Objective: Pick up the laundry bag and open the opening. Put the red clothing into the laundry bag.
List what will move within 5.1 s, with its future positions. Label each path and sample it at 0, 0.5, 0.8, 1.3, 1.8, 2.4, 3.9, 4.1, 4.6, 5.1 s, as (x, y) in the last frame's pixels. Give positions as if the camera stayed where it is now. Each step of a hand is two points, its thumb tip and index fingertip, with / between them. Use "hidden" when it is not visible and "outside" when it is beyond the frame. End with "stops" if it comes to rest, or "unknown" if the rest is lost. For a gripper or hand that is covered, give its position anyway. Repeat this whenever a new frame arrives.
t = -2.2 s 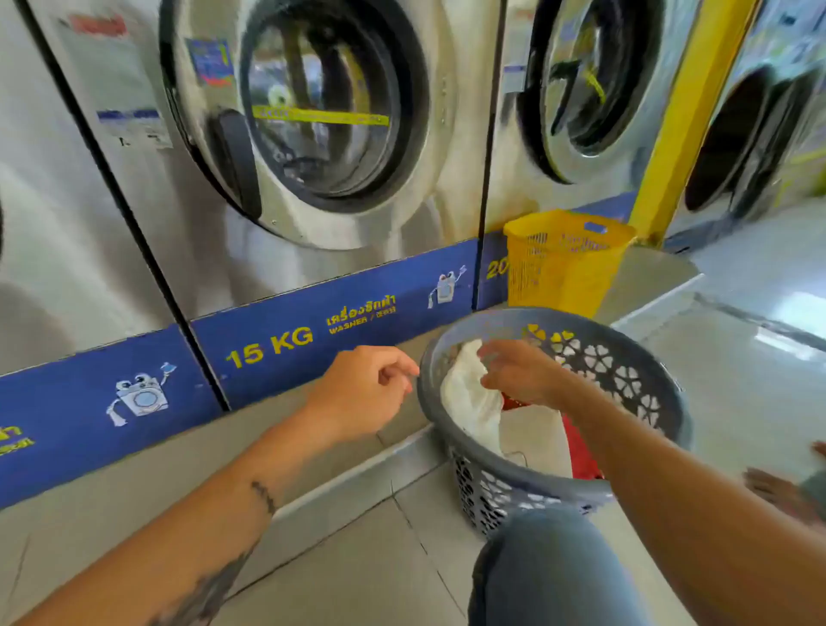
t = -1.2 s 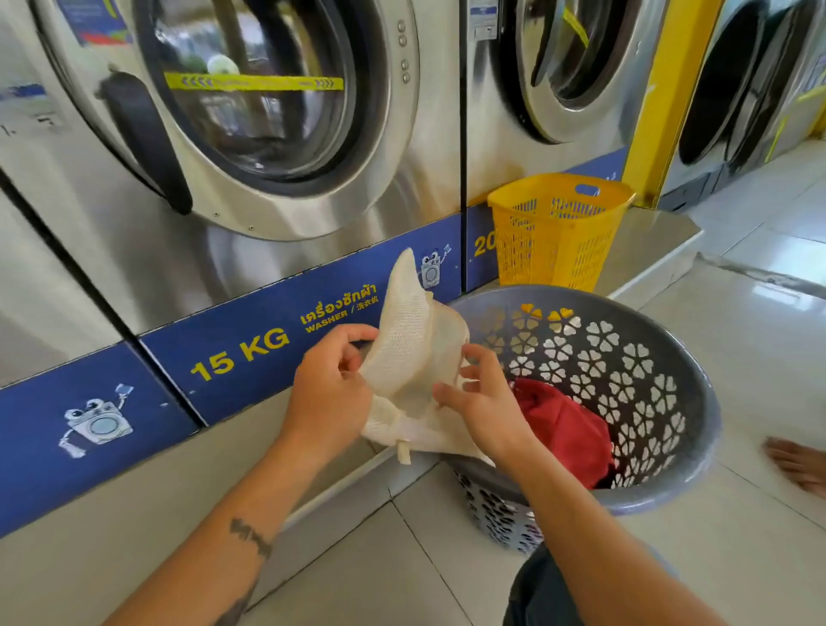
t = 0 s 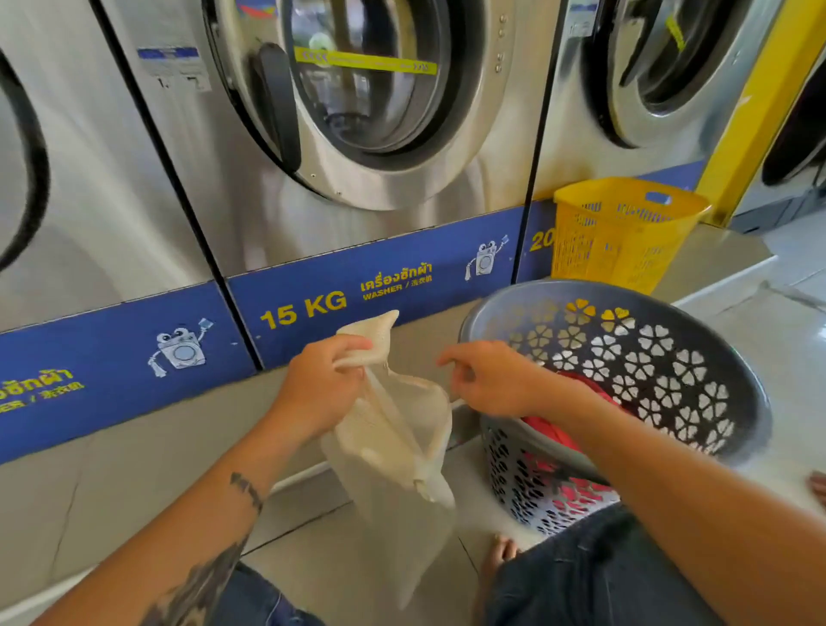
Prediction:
cream mesh laundry bag: (394, 452) (429, 409) (414, 356) (392, 395) (392, 385) (397, 389) (385, 402) (393, 406) (407, 413) (429, 428)
red garment: (568, 413) (565, 430) (559, 429) (478, 340) (484, 340) (468, 369) (445, 420) (432, 387) (437, 395) (456, 391)
black garment: hidden hidden hidden (518, 358) (518, 358) (518, 358) (518, 358) (518, 358) (518, 358) (581, 430)
left hand: (353, 370)/(377, 345) (423, 336)/(444, 325) (393, 300)/(420, 291) (380, 294)/(372, 297) (388, 294)/(402, 306) (393, 295)/(404, 303) (380, 316)/(414, 304) (369, 304)/(392, 306) (400, 324)/(423, 324) (418, 356)/(443, 353)
right hand: (465, 382)/(440, 369) (532, 435)/(533, 391) (538, 419)/(538, 417) (489, 303)/(479, 291) (435, 397)/(422, 404) (456, 343)/(476, 312) (402, 389)/(391, 379) (408, 395)/(403, 359) (427, 386)/(404, 374) (550, 436)/(535, 386)

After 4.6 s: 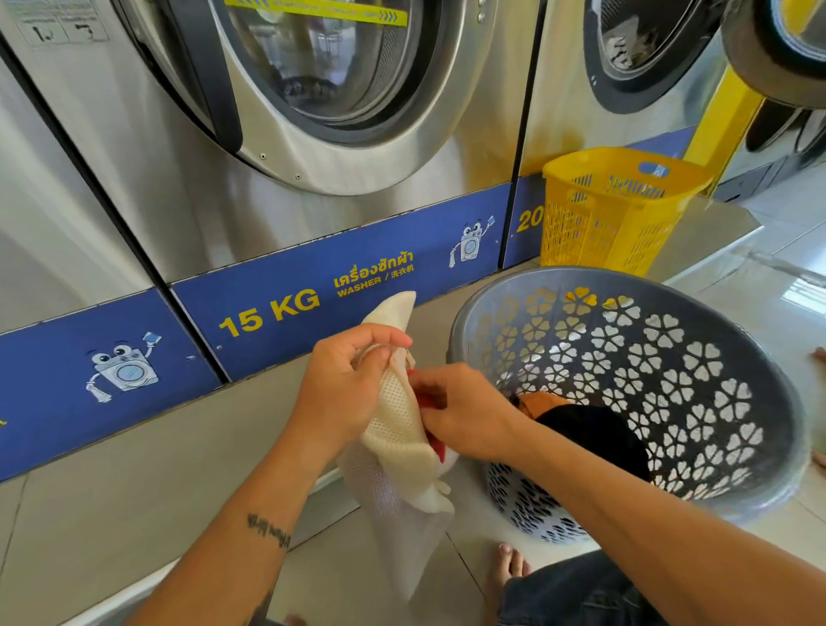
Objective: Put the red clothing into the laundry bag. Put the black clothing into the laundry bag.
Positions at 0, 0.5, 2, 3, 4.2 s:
cream mesh laundry bag: (398, 458) (424, 465) (398, 457) (397, 442) (364, 445)
red garment: (432, 432) (453, 426) hidden hidden hidden
black garment: (596, 439) (602, 460) (449, 415) (447, 401) (432, 413)
left hand: (383, 344)/(411, 344) (406, 376)/(436, 371) (378, 346)/(408, 329) (385, 335)/(413, 300) (347, 336)/(370, 298)
right hand: (419, 414)/(390, 401) (556, 447)/(535, 389) (460, 399)/(418, 382) (458, 403)/(418, 348) (450, 388)/(440, 325)

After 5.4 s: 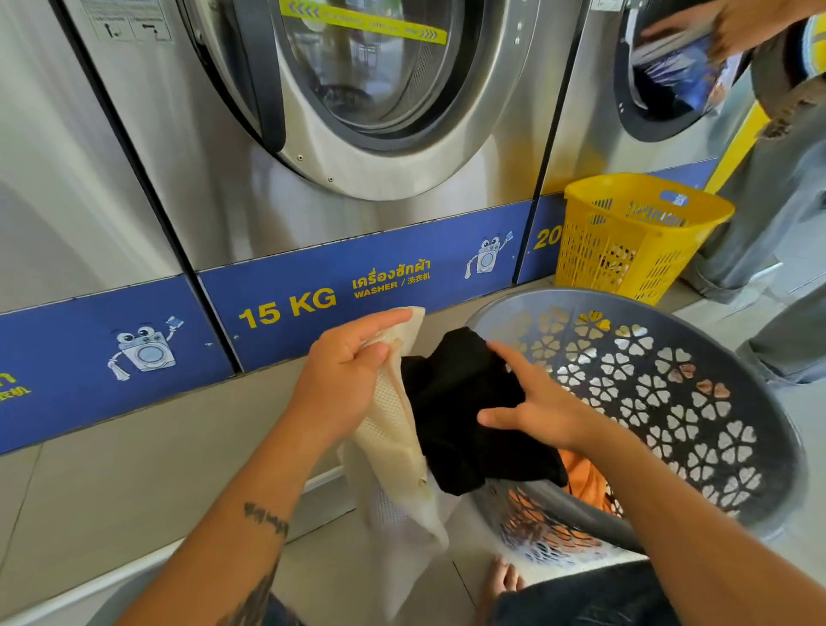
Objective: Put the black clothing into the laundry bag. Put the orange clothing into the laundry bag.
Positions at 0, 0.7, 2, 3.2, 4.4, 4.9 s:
cream mesh laundry bag: (390, 465) (380, 452) (349, 475) (369, 555) (421, 448) (412, 454)
black garment: (465, 413) (472, 392) (384, 450) (402, 509) (434, 418) (429, 417)
orange garment: (583, 480) (583, 480) (583, 480) (583, 480) (556, 472) (523, 425)
left hand: (380, 342)/(413, 309) (391, 346)/(425, 317) (305, 403)/(334, 378) (352, 457)/(391, 445) (389, 383)/(415, 351) (371, 372)/(406, 330)
right hand: (474, 416)/(478, 347) (404, 453)/(395, 450) (413, 475)/(404, 440) (439, 520)/(439, 532) (532, 486)/(513, 439) (535, 402)/(530, 398)

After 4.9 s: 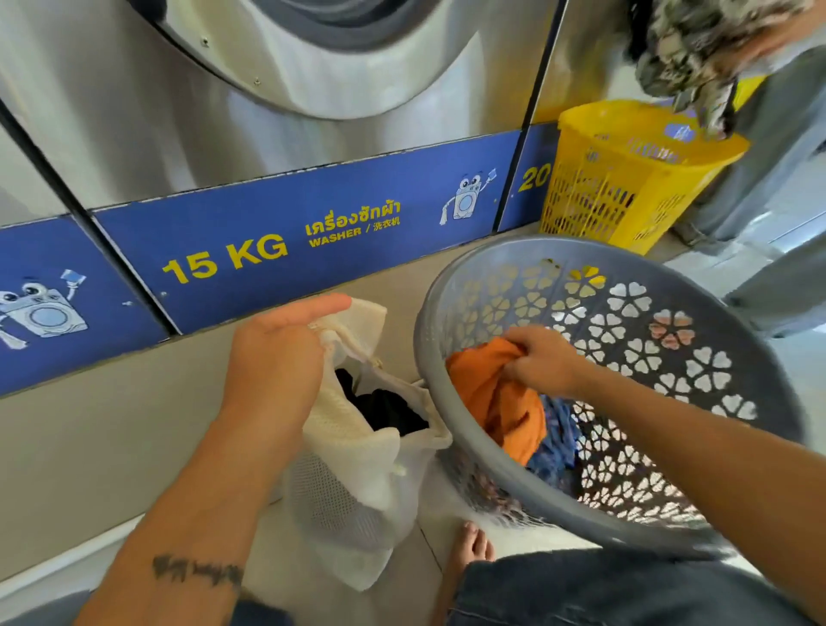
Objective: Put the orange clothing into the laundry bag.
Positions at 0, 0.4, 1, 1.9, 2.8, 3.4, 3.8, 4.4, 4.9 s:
cream mesh laundry bag: (361, 458) (335, 509) (263, 472) (306, 513) (294, 519) (269, 584) (299, 566) (338, 542) (319, 551)
black garment: (385, 409) (374, 451) hidden hidden hidden (300, 597) (322, 568) (357, 530) (383, 500)
orange garment: (499, 398) (467, 370) (402, 388) (395, 447) (332, 456) (304, 521) (317, 506) (342, 486) (342, 472)
left hand: (308, 353)/(355, 296) (287, 350)/(334, 278) (273, 347)/(318, 279) (293, 354)/(340, 291) (256, 392)/(316, 394) (240, 508)/(280, 508) (265, 490)/(300, 496) (269, 473)/(302, 476) (265, 477)/(309, 479)
right hand: (513, 372)/(509, 367) (493, 299)/(494, 287) (352, 506)/(328, 430) (414, 410)/(403, 371) (336, 480)/(321, 393) (307, 540)/(311, 473) (318, 477)/(340, 456) (379, 491)/(372, 485) (331, 530)/(332, 476)

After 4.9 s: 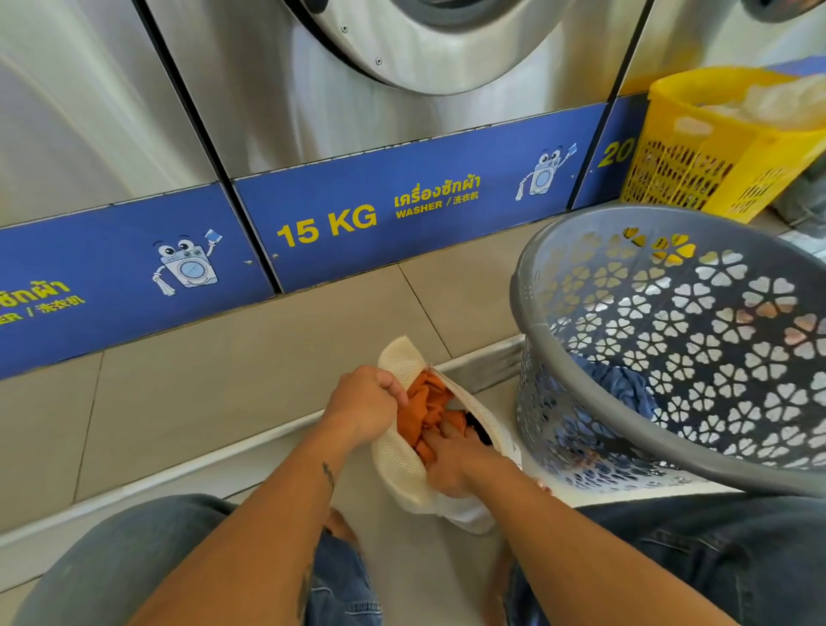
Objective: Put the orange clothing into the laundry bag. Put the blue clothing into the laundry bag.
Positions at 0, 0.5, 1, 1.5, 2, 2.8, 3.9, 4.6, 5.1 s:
cream mesh laundry bag: (419, 465) (480, 452) (497, 404) (477, 378) (507, 368) (456, 399) (464, 417) (459, 427) (427, 481)
black garment: (475, 430) (529, 435) (544, 410) (525, 391) hidden hidden hidden hidden hidden
orange garment: (429, 413) (481, 405) (511, 375) (494, 365) (531, 337) hidden hidden hidden hidden
blue garment: (617, 387) (617, 387) (617, 387) (610, 390) (611, 351) (669, 353) (634, 329) (601, 381) (510, 417)
left hand: (374, 401)/(411, 406) (430, 367)/(458, 365) (454, 333)/(488, 323) (442, 336)/(474, 314) (467, 271)/(495, 241) (465, 274)/(509, 244) (472, 289)/(522, 268) (456, 302)/(495, 267) (398, 390)/(427, 359)
right hand: (419, 460)/(417, 418) (586, 339)/(562, 310) (564, 388)/(548, 346) (567, 418)/(552, 388) (581, 353)/(569, 339) (488, 369)/(493, 390) (501, 383)/(490, 410) (536, 350)/(540, 340) (445, 446)/(427, 422)

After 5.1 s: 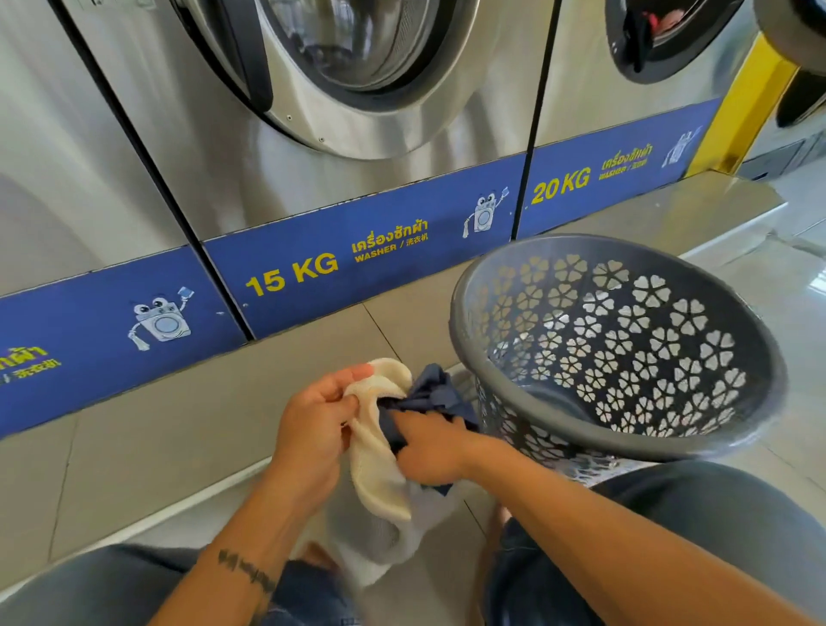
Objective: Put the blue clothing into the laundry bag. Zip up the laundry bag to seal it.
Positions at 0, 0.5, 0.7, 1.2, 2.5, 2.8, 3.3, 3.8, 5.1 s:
cream mesh laundry bag: (381, 484) (344, 552) (337, 553) (362, 539) (350, 536) (345, 533) (349, 529) (346, 528) (353, 529)
orange garment: hidden (424, 506) (412, 489) (384, 449) hidden hidden hidden hidden (384, 548)
blue garment: (429, 410) (369, 496) (365, 502) (362, 489) (372, 477) (375, 478) (368, 484) (369, 494) (374, 508)
left hand: (352, 407)/(373, 377) (293, 472)/(305, 453) (289, 476)/(310, 446) (300, 472)/(326, 437) (308, 473)/(340, 442) (297, 479)/(332, 444) (296, 475)/(322, 444) (305, 473)/(332, 446) (334, 451)/(334, 482)
right hand: (399, 455)/(386, 438) (363, 486)/(388, 422) (378, 476)/(374, 463) (358, 484)/(354, 473) (387, 502)/(368, 466) (363, 545)/(346, 508) (358, 539)/(342, 503) (370, 514)/(369, 482) (364, 443)/(359, 443)

